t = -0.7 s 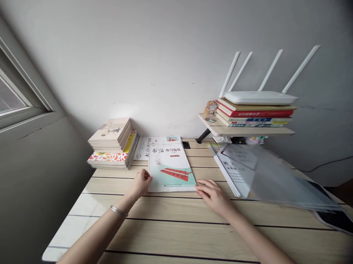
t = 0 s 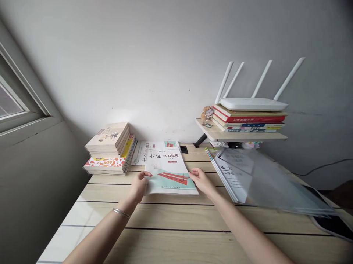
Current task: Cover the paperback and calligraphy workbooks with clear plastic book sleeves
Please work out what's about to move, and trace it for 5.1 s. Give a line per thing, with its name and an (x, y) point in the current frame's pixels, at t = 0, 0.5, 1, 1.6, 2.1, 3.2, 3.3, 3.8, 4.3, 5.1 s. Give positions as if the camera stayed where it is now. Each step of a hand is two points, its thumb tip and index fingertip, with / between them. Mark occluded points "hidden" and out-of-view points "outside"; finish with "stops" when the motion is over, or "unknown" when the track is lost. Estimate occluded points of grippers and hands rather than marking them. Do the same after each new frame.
white and teal calligraphy workbook: (168, 170) (169, 174) (172, 163) (172, 163) (173, 164) (170, 161) stops
left hand: (149, 183)/(149, 176) (143, 171)/(143, 169) (147, 167)/(144, 160) (158, 179)/(160, 179) (151, 179)/(151, 179) (141, 164)/(138, 164) (145, 164)/(144, 164) (151, 172)/(149, 165) (154, 173)/(155, 171) (157, 187)/(156, 189)
right hand: (189, 173)/(191, 172) (185, 170)/(186, 166) (178, 177)/(178, 176) (160, 181)/(160, 180) (202, 177)/(201, 179) (197, 167)/(197, 166) (195, 173)/(197, 172) (163, 185)/(163, 185) (173, 186)/(172, 187) (189, 185)/(189, 187)

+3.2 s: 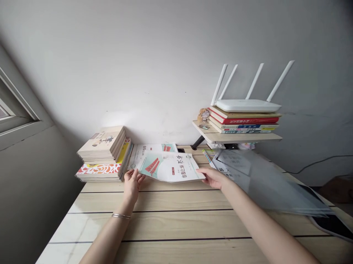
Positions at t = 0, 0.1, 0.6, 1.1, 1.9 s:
left hand: (138, 169)/(134, 170) (142, 169)/(140, 170) (149, 177)/(146, 170) (151, 179)/(152, 176) (155, 194)/(154, 196)
right hand: (195, 170)/(196, 169) (194, 176)/(196, 175) (161, 191)/(161, 191) (172, 192)/(170, 192) (189, 190)/(188, 192)

